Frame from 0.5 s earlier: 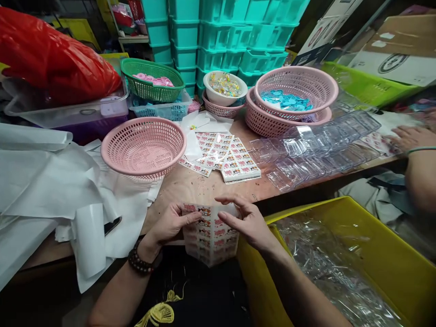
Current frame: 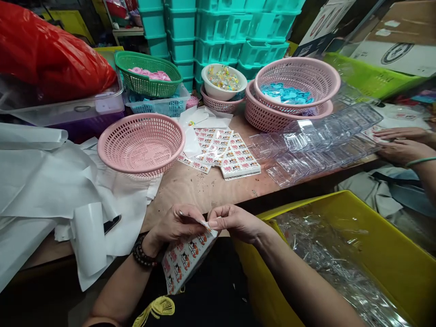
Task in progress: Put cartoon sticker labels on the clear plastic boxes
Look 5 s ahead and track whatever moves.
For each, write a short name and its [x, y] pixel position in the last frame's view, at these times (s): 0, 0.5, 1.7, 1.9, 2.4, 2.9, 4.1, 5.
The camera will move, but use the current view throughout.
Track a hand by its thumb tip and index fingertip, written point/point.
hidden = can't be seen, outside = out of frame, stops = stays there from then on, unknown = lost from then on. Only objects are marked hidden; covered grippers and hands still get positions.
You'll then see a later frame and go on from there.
cartoon sticker sheet: [187, 255] [200, 239] [208, 248] [209, 249] [216, 247] [211, 252] [276, 176] [190, 256]
clear plastic box: hidden hidden hidden hidden hidden hidden [331, 148] [205, 189]
left hand: [209, 229]/[205, 225] [204, 210]/[201, 224] [207, 212]/[204, 203] [206, 211]/[202, 204] [213, 223]/[203, 195] [197, 203]/[203, 198] [353, 135]/[325, 150] [221, 217]/[222, 206]
right hand: [208, 227]/[213, 227] [204, 222]/[210, 217] [210, 219]/[209, 215] [209, 218]/[207, 212] [213, 217]/[210, 214] [223, 226]/[216, 220] [340, 149]/[406, 128] [217, 181]/[236, 147]

